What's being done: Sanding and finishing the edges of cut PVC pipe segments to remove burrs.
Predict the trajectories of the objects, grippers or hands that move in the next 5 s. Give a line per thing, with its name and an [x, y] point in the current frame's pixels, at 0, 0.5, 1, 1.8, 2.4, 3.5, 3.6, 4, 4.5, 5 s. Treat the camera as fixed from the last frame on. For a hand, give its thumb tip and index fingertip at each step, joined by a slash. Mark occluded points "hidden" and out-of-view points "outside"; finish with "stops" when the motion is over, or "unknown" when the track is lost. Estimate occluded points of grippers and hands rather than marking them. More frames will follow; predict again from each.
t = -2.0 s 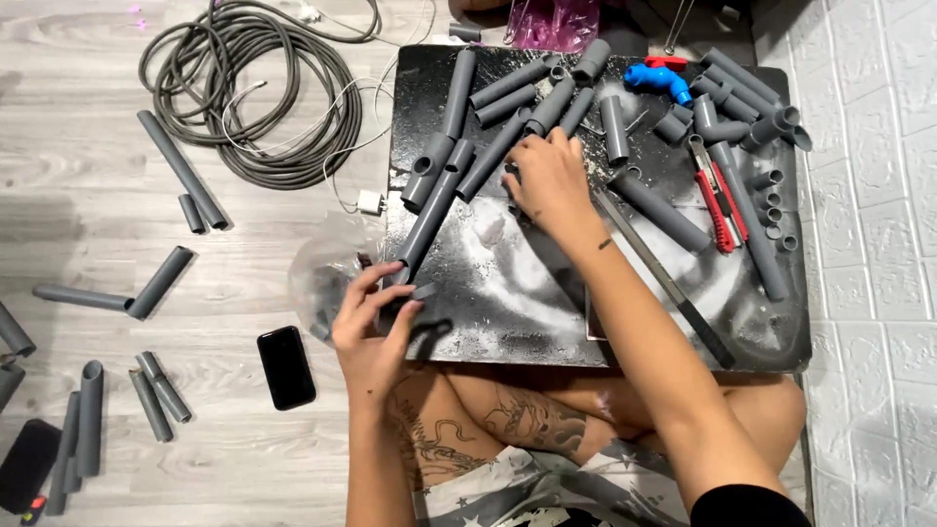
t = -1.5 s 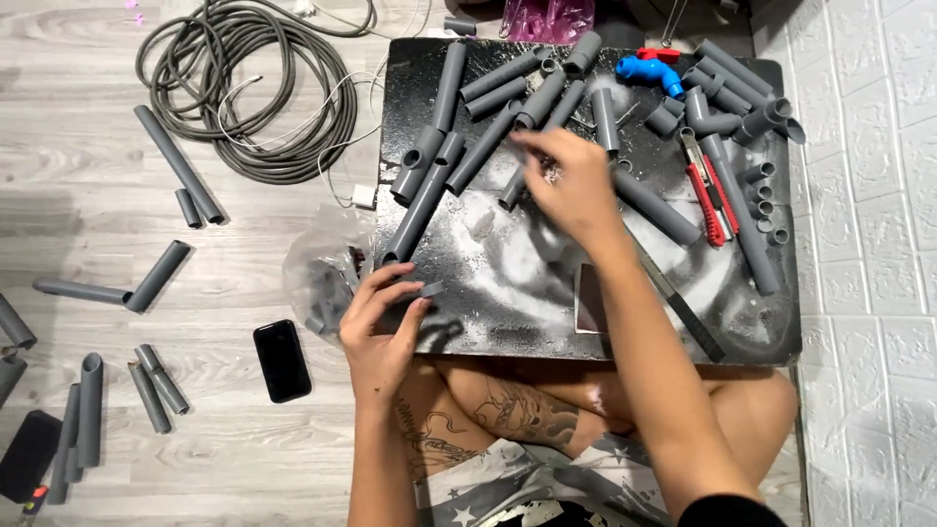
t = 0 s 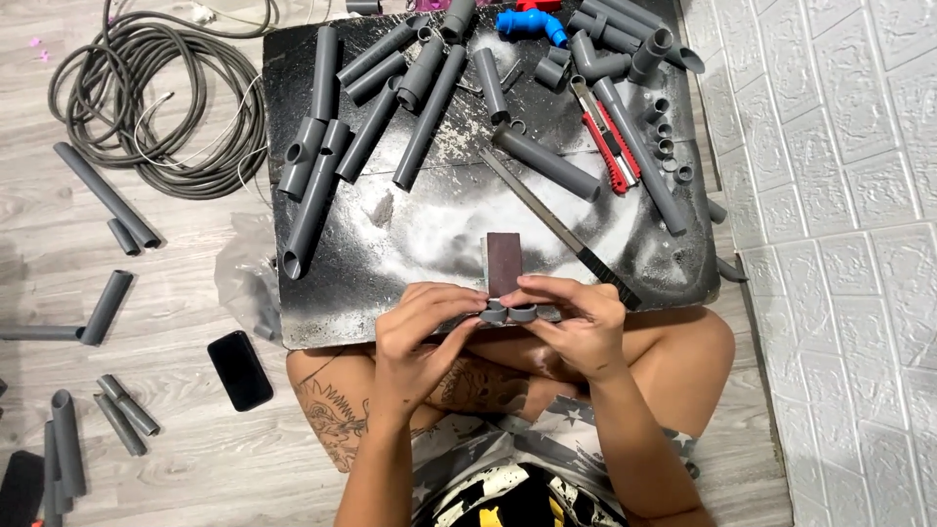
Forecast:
small gray PVC ring: [493, 312] [493, 326] [488, 328] [475, 313] [484, 295] [587, 203] [587, 207] [501, 251] stops
small gray PVC ring: [523, 313] [524, 327] [519, 328] [504, 325] [597, 222] [597, 220] [598, 223] [509, 271] [507, 267] hidden
left hand: [480, 313]/[484, 308] [483, 326]/[487, 321] [476, 327]/[481, 321] [458, 310]/[471, 289] [486, 301]/[496, 280] [490, 283]/[486, 248] [487, 283]/[481, 243] [491, 283]/[479, 242] [487, 289]/[481, 239] [488, 291]/[481, 239]
right hand: [509, 312]/[517, 285] [512, 333]/[520, 294] [510, 333]/[518, 297] [496, 326]/[494, 305] [591, 241]/[587, 229] [597, 215]/[595, 205] [598, 217]/[600, 210] [511, 264]/[516, 264] [513, 255]/[516, 261] [505, 260]/[502, 253]

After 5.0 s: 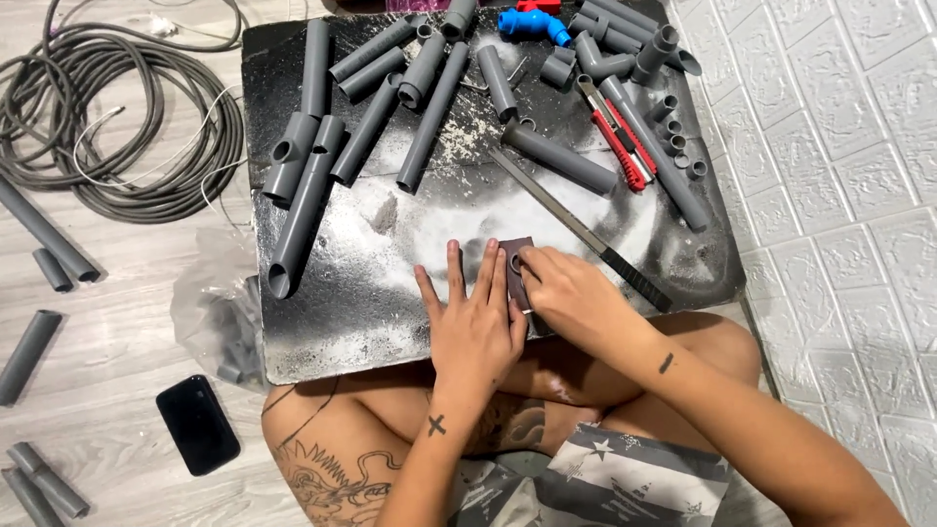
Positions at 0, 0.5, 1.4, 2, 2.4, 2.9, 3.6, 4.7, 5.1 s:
right hand: [529, 272]/[524, 265] [525, 282]/[522, 264] [522, 275]/[521, 255] [528, 269]/[517, 249] [536, 281]/[507, 258] [539, 291]/[513, 268] [527, 286]/[508, 261] [528, 296]/[506, 272] [530, 283]/[505, 256]

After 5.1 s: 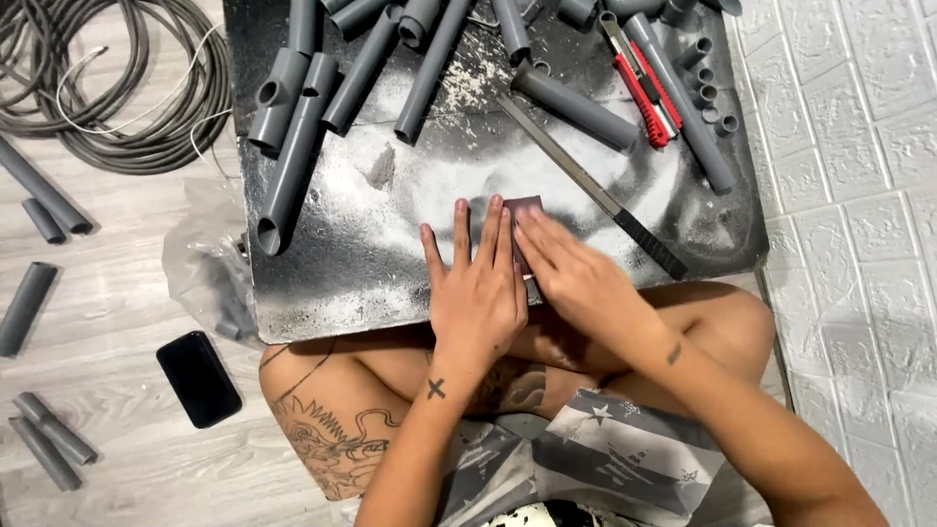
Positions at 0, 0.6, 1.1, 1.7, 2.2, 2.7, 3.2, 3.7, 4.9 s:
small gray PVC ring: hidden hidden [629, 171] [649, 193] [606, 252] [601, 364] [636, 450] [576, 351] [582, 187]
small gray PVC ring: hidden hidden hidden [658, 177] [638, 196] stops
maroon sandpaper piece: [524, 236] [522, 235] [523, 238] [509, 249] stops
left hand: [511, 268]/[502, 212] [510, 268]/[502, 210] [512, 263]/[500, 207] [503, 253]/[485, 198] [563, 289]/[558, 254] [615, 392]/[617, 360] [641, 441]/[639, 410] [549, 308]/[565, 309] [697, 346]/[719, 263]
right hand: [539, 253]/[512, 223] [535, 247]/[513, 216] [625, 200]/[623, 170] [649, 201]/[647, 179] [615, 274]/[615, 236] [618, 406]/[624, 356] [619, 433]/[642, 395] [586, 370]/[603, 354] [631, 248]/[531, 239]

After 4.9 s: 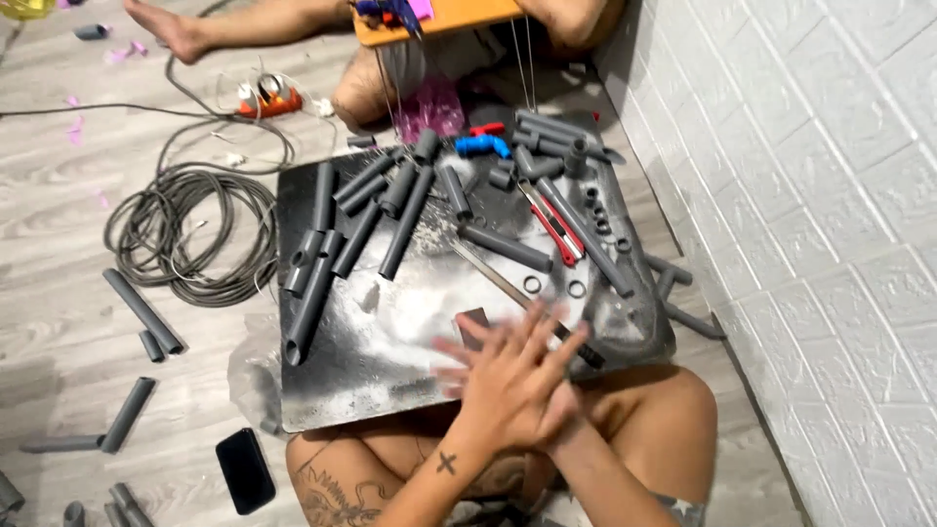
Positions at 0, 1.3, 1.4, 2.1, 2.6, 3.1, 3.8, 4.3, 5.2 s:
small gray PVC ring: [533, 284] [533, 284] [533, 284] [533, 284] [533, 284] [533, 284] [520, 267] [473, 314] [480, 318]
left hand: [576, 389]/[583, 324] [264, 469]/[279, 468] [293, 464]/[294, 450] [474, 379]/[474, 317] [431, 359]/[473, 290] [384, 335]/[454, 242] [466, 337]/[456, 307] stops
right hand: [538, 317]/[463, 314] [661, 350]/[659, 352] [574, 371]/[577, 386] [560, 433]/[507, 380] [666, 515]/[556, 435] [477, 407]/[481, 359] [516, 276]/[519, 276] [472, 325]/[464, 313] [483, 324]/[470, 319]

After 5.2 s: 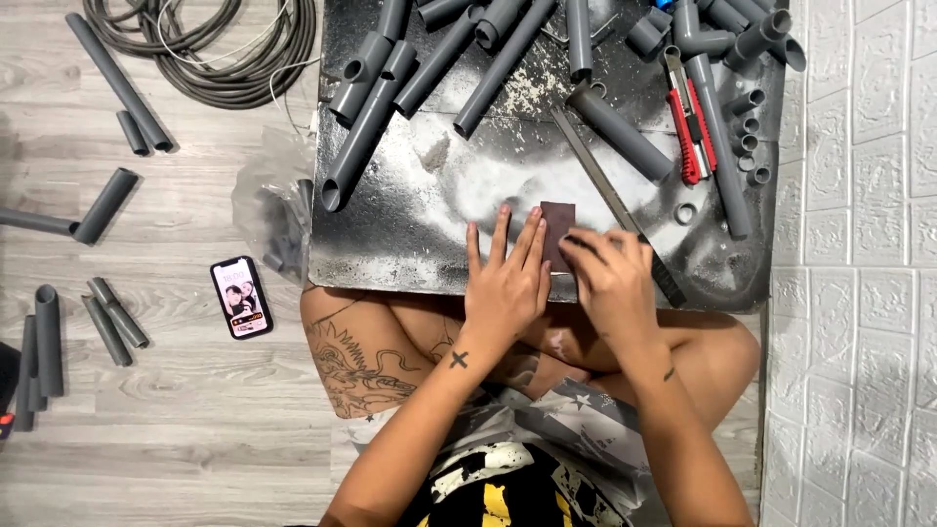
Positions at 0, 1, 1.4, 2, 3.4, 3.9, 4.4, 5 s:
small gray PVC ring: [570, 246] [557, 230] [563, 244] [554, 233] [564, 235] [561, 230] [560, 229] [557, 238]

